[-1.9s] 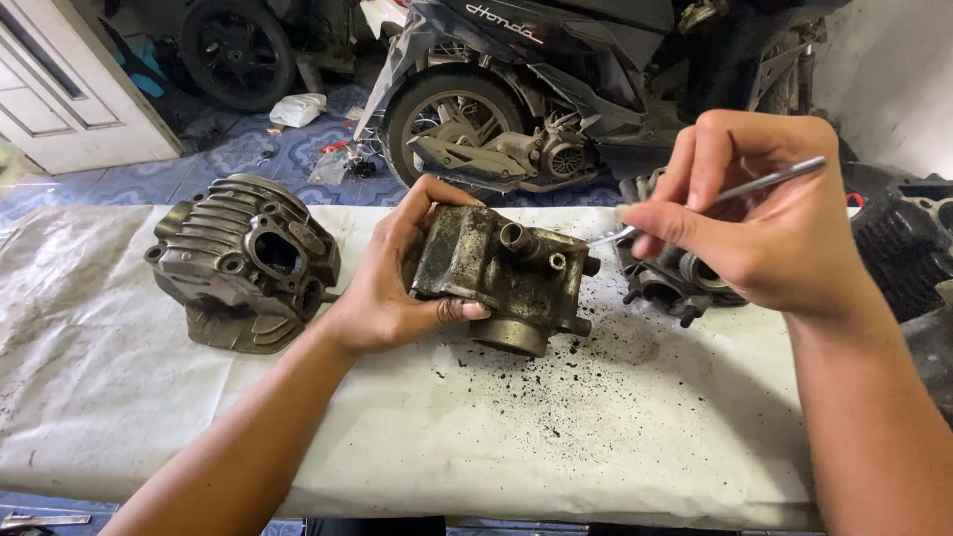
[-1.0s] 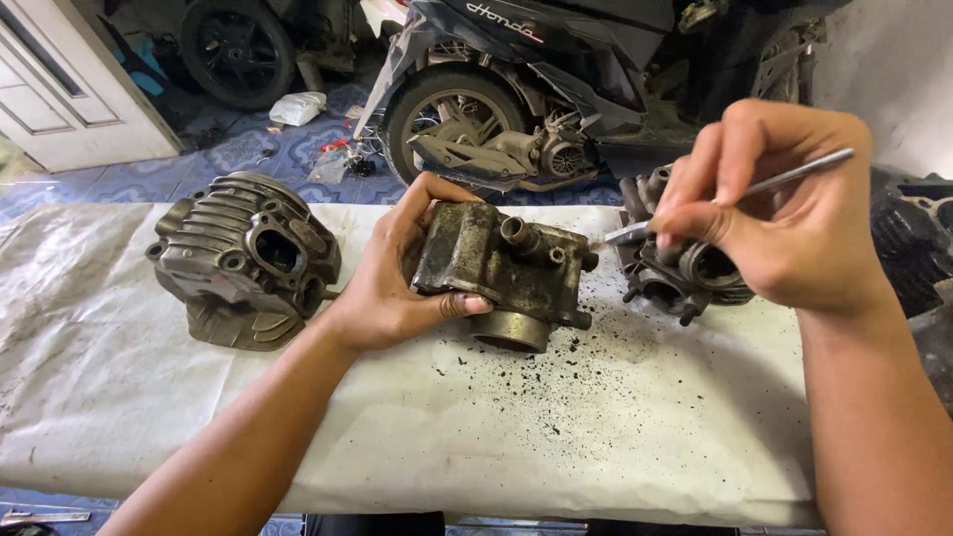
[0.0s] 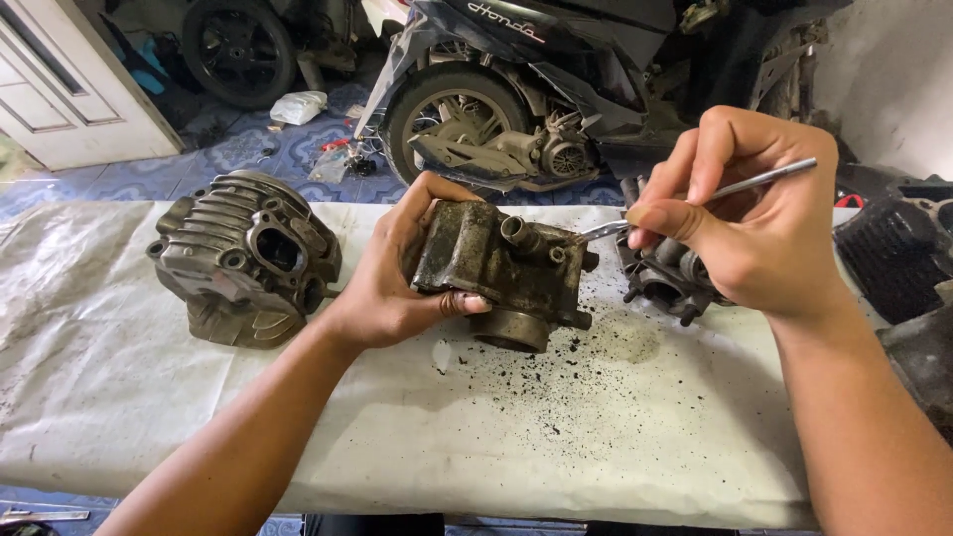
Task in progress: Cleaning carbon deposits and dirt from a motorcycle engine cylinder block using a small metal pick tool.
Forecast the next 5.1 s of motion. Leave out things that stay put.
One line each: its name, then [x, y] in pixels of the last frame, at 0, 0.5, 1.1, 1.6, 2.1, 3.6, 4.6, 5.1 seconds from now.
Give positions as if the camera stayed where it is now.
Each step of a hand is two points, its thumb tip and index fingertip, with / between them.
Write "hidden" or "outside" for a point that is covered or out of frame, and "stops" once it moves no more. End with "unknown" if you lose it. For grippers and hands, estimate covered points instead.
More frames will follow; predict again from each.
thin silver pick tool: [692, 201] [694, 198] [690, 197] [695, 196] [709, 194] [676, 217] [658, 215] [634, 235]
right hand: [628, 209]/[705, 214] [629, 206]/[708, 212] [622, 210]/[703, 216] [635, 200]/[708, 211] [635, 202]/[723, 216] [613, 237]/[686, 226] [607, 229]/[661, 235] [595, 253]/[619, 259]

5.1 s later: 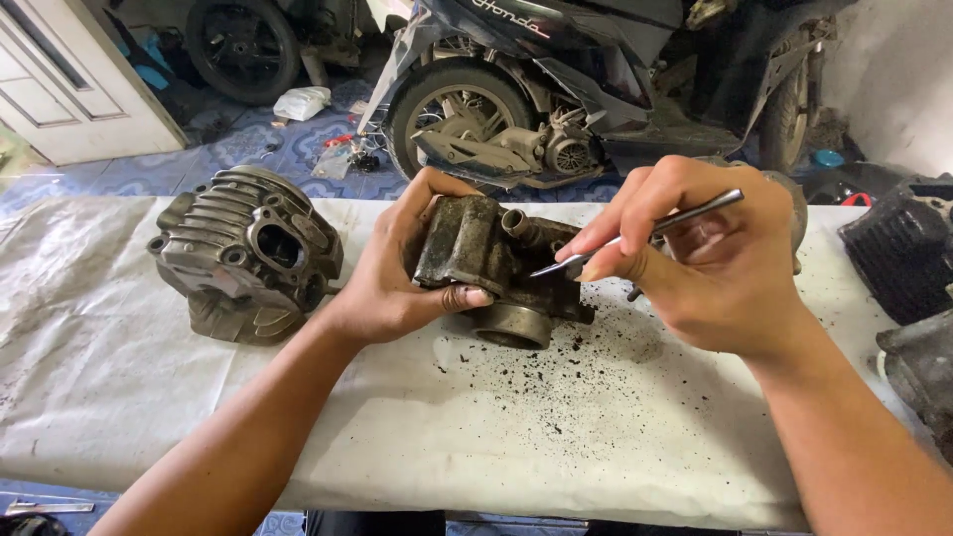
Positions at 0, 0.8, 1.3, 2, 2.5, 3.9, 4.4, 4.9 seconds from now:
thin silver pick tool: [637, 234] [633, 239] [629, 253] [613, 281] [626, 234] [627, 234] [637, 228] [662, 209]
right hand: [598, 251]/[622, 258] [577, 254]/[608, 265] [561, 267]/[615, 278] [589, 260]/[595, 295] [583, 253]/[614, 250] [586, 234]/[618, 257] [596, 229]/[616, 258] [624, 209]/[657, 228]

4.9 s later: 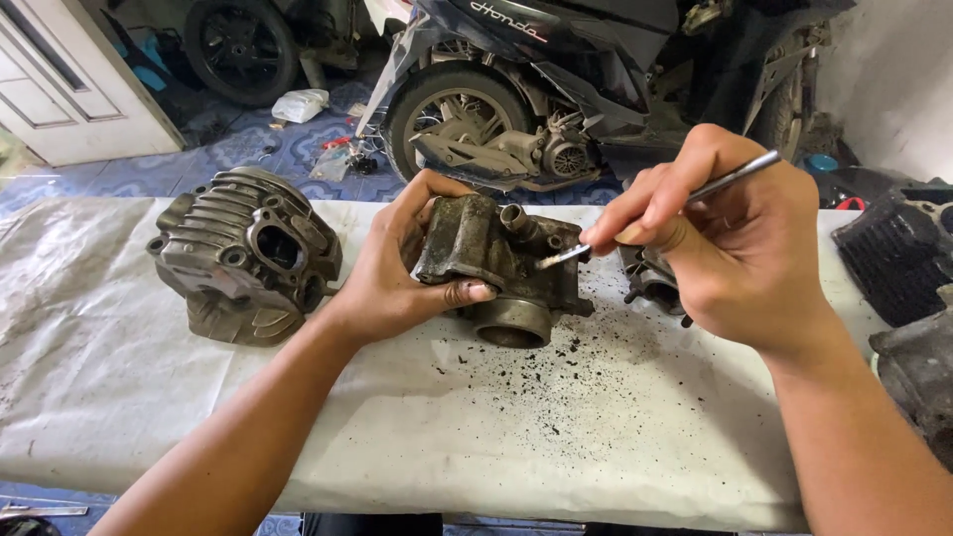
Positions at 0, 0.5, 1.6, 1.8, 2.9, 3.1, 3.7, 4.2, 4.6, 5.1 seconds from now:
thin silver pick tool: [658, 211] [650, 210] [634, 211] [691, 165] [664, 211] [663, 203] [647, 218] [610, 209] [652, 209] [671, 184]
right hand: [622, 211]/[654, 230] [611, 218]/[642, 224] [603, 219]/[636, 214] [646, 163]/[685, 163] [652, 193]/[654, 237] [659, 186]/[661, 218] [645, 193]/[647, 236] [581, 210]/[614, 213] [594, 192]/[648, 197] [633, 176]/[682, 178]

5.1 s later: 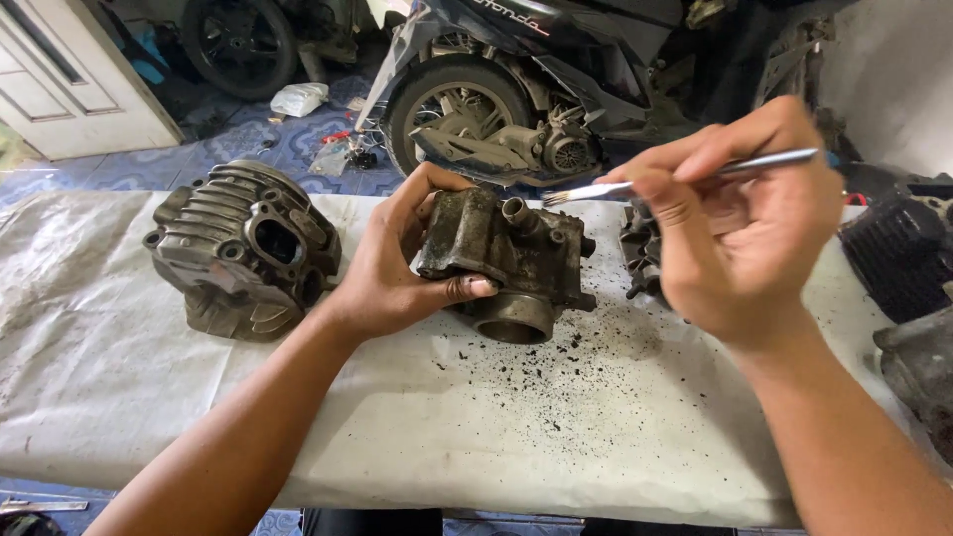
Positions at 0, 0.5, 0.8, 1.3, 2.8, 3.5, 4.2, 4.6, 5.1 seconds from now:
thin silver pick tool: [679, 177] [663, 217] [628, 245] [609, 287] [689, 185] [695, 197] [611, 300] [623, 271] [610, 269]
right hand: [640, 168]/[691, 170] [610, 198]/[662, 212] [576, 247]/[611, 261] [601, 264]/[589, 294] [647, 169]/[700, 183] [649, 183]/[698, 209] [597, 268]/[585, 308] [633, 242]/[603, 294] [637, 281]/[591, 304]

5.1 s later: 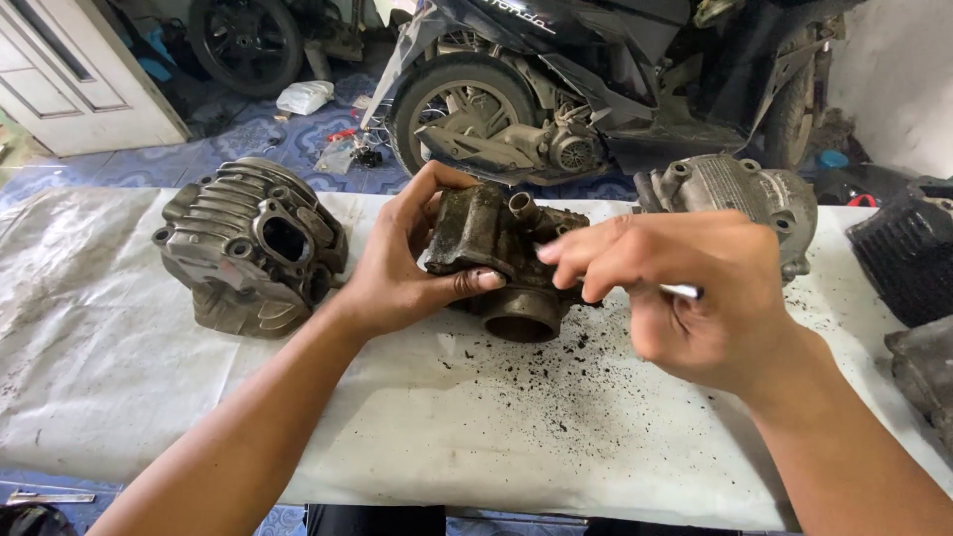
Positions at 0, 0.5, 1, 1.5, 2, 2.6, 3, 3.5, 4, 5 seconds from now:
thin silver pick tool: [618, 270] [628, 258] [641, 250] [658, 245] [656, 236] [663, 211] [649, 199] [661, 177] [635, 254] [656, 216]
left hand: [501, 286]/[475, 200] [503, 284]/[477, 201] [505, 283]/[477, 198] [506, 283]/[477, 199] [506, 280]/[480, 198] [506, 282]/[480, 197] [506, 283]/[482, 199] [506, 300]/[482, 207] [509, 280]/[474, 201] [527, 282]/[482, 190]
right hand: [645, 282]/[598, 304] [622, 241]/[614, 291] [643, 240]/[619, 283] [620, 246]/[622, 261] [610, 241]/[624, 260] [607, 215]/[642, 227] [615, 202]/[633, 207] [615, 193]/[644, 177] [596, 247]/[597, 284] [599, 237]/[622, 229]

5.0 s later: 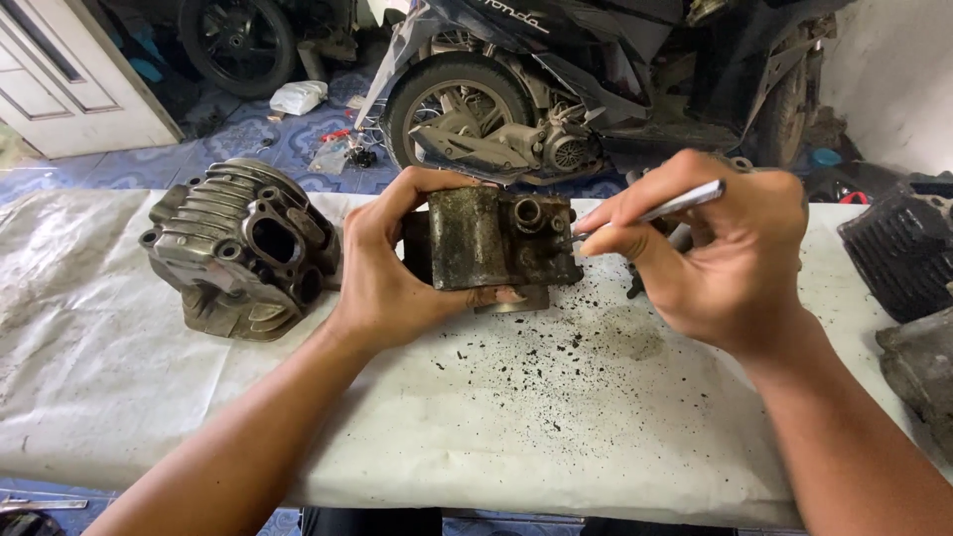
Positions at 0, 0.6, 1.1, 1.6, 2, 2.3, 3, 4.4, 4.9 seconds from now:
thin silver pick tool: [645, 214] [632, 230] [633, 226] [625, 233] [665, 197] [646, 219] [661, 207] [640, 219] [651, 183]
left hand: [518, 281]/[471, 189] [504, 268]/[456, 176] [499, 264]/[455, 179] [501, 281]/[465, 179] [508, 287]/[472, 182] [508, 300]/[476, 189] [510, 292]/[476, 186] stops
right hand: [589, 235]/[611, 228] [626, 220]/[605, 260] [604, 223]/[598, 254] [572, 240]/[588, 254] [615, 213]/[646, 208] [592, 243]/[613, 240] [605, 233]/[636, 222] [596, 244]/[615, 235] [589, 186]/[635, 188]

